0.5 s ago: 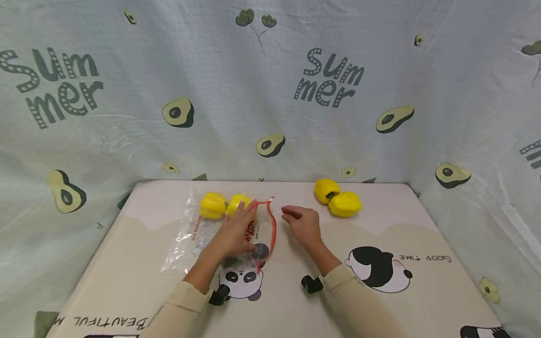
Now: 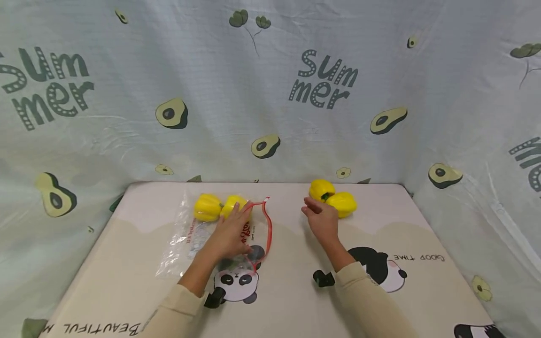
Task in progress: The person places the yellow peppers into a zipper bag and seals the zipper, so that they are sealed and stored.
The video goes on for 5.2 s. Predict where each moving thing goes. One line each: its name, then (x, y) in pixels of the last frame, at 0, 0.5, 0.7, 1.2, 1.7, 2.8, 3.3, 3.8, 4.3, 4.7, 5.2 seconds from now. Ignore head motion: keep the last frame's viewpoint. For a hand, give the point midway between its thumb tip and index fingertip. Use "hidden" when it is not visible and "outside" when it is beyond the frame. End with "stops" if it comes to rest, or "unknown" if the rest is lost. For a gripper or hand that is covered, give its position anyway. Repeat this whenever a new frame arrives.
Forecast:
yellow bell pepper: (341, 204) (339, 204) (339, 204) (339, 204) (339, 203) (330, 208) (323, 212) (313, 215) (301, 221) (294, 222) (289, 224)
right hand: (301, 203) (336, 199) (343, 199) (340, 206) (339, 205) (328, 210) (321, 213) (313, 216) (298, 221) (291, 223) (286, 225)

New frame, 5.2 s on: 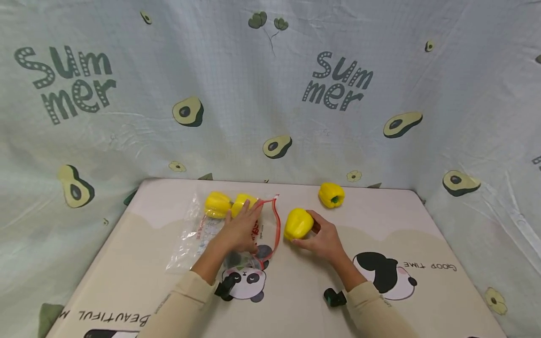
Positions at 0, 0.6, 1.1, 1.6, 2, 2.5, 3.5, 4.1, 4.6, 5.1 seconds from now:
yellow bell pepper: (298, 224) (290, 228) (278, 229) (267, 232) (264, 235) (260, 236) (252, 230) stops
right hand: (295, 225) (286, 229) (272, 230) (263, 230) (260, 229) (258, 230) (250, 228) stops

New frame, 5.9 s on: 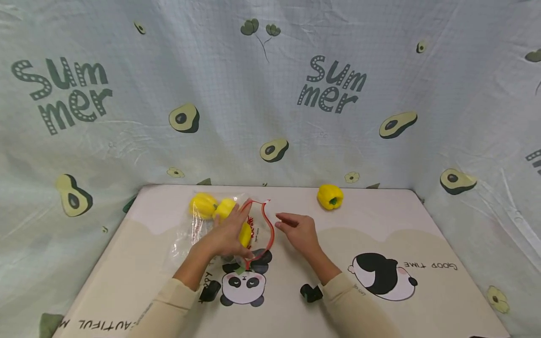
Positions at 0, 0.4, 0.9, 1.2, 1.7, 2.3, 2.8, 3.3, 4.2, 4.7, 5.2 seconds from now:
yellow bell pepper: (330, 197) (330, 197) (330, 197) (329, 196) (329, 196) (329, 199) (326, 201) (322, 204) (304, 219) (294, 226) (285, 230)
right hand: (273, 219) (294, 209) (320, 199) (333, 194) (331, 195) (332, 199) (329, 201) (324, 203) (307, 215) (298, 222) (287, 225)

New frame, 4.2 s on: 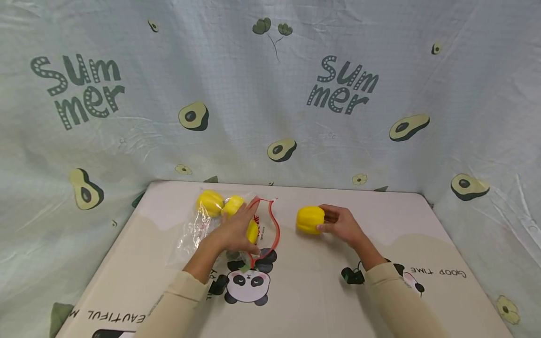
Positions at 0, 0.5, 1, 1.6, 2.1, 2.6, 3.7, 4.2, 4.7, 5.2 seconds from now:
yellow bell pepper: (310, 220) (301, 227) (292, 231) (274, 235) (271, 232) (268, 231) (260, 232) (260, 231) (259, 232) (255, 230)
right hand: (313, 216) (304, 223) (294, 226) (275, 230) (272, 226) (269, 224) (259, 226) (257, 226) (254, 229) (248, 229)

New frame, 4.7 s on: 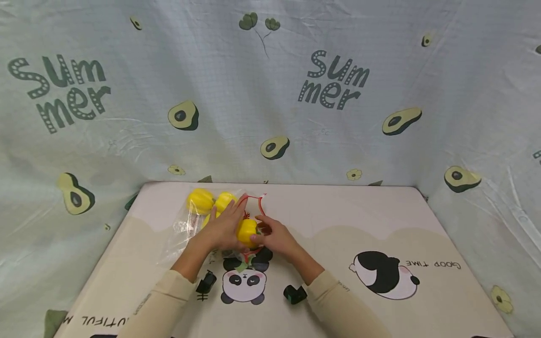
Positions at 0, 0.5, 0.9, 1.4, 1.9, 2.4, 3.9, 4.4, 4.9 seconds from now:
clear zipper bag with red seal: (210, 228) (210, 229) (210, 229) (210, 228) (211, 227) (212, 227) (220, 224) stops
yellow bell pepper: (249, 233) (245, 230) (245, 230) (241, 230) (238, 229) (232, 213) stops
left hand: (244, 223) (244, 224) (243, 224) (243, 224) (243, 224) (245, 223) (257, 179) stops
right hand: (248, 228) (242, 228) (241, 230) (239, 230) (237, 231) (253, 215) (259, 184) stops

